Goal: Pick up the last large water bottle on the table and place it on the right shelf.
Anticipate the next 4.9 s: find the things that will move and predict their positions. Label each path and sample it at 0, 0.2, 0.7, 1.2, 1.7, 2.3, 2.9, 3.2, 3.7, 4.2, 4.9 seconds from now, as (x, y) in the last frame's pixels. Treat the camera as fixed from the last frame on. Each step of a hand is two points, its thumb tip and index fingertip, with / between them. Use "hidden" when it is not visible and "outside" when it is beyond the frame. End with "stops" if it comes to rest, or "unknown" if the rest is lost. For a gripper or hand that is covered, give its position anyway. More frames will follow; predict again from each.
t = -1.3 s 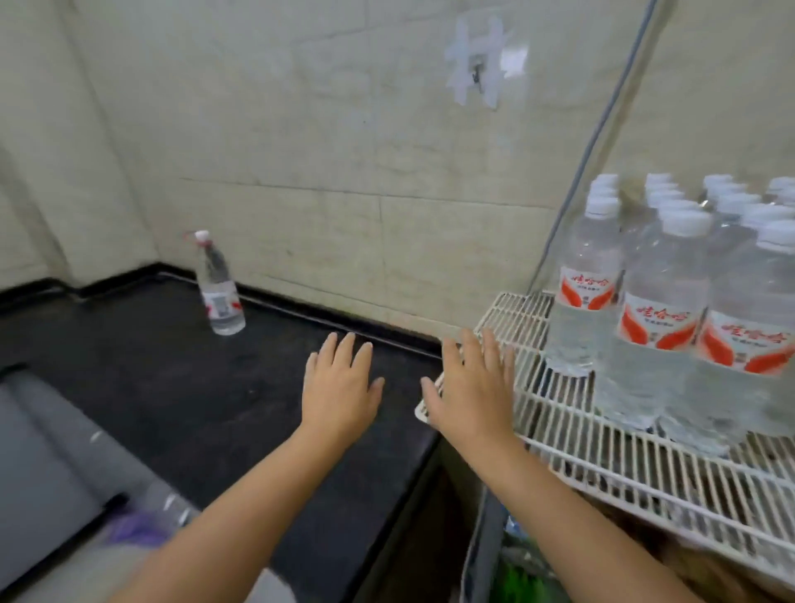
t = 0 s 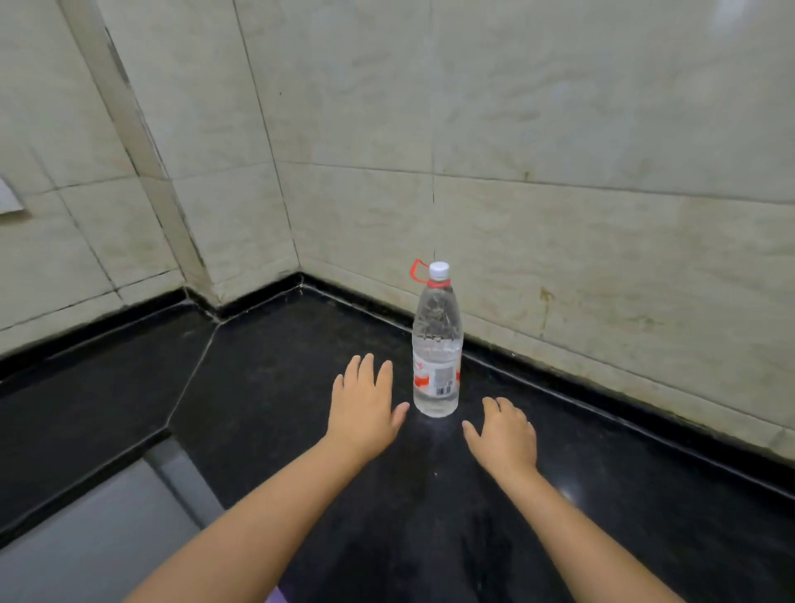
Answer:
large clear water bottle with red handle: (437, 346) (437, 346) (427, 340) (357, 370) (361, 377) (447, 389) hidden hidden hidden hidden hidden
left hand: (406, 396)/(384, 351) (429, 336)/(410, 287) (412, 298)/(414, 252) (310, 363)/(298, 358) (311, 368)/(295, 361) (384, 354)/(376, 339) outside unknown
right hand: (466, 417)/(484, 397) (457, 394)/(480, 377) (438, 374)/(447, 384) (382, 366)/(410, 350) (384, 373)/(420, 364) (485, 399)/(537, 403) unknown

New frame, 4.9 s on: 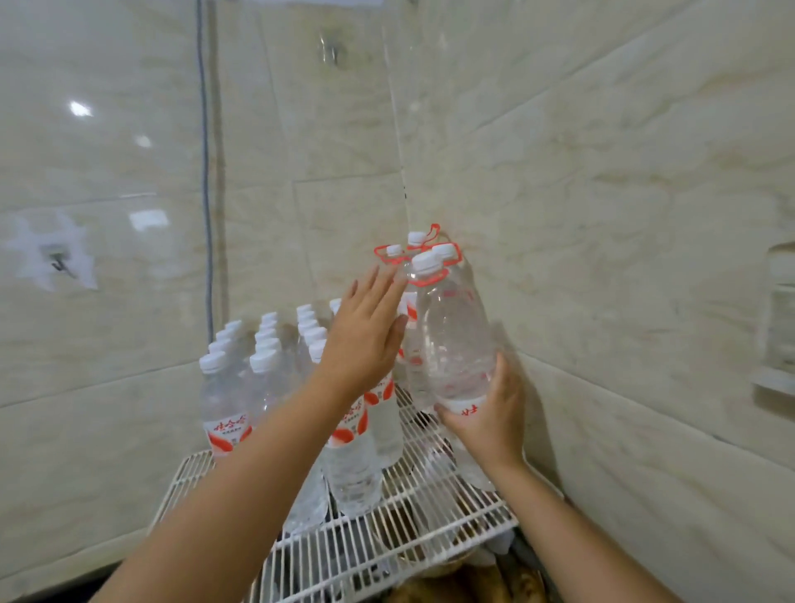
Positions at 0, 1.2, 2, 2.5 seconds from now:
large clear water bottle with red handle: (460, 363) (486, 355) stops
left hand: (407, 305)/(398, 278) (363, 410)/(332, 358) (337, 421)/(281, 372) (328, 434)/(286, 384)
right hand: (431, 408)/(496, 350) (463, 422)/(523, 376) (460, 427)/(524, 378) (459, 427)/(523, 384)

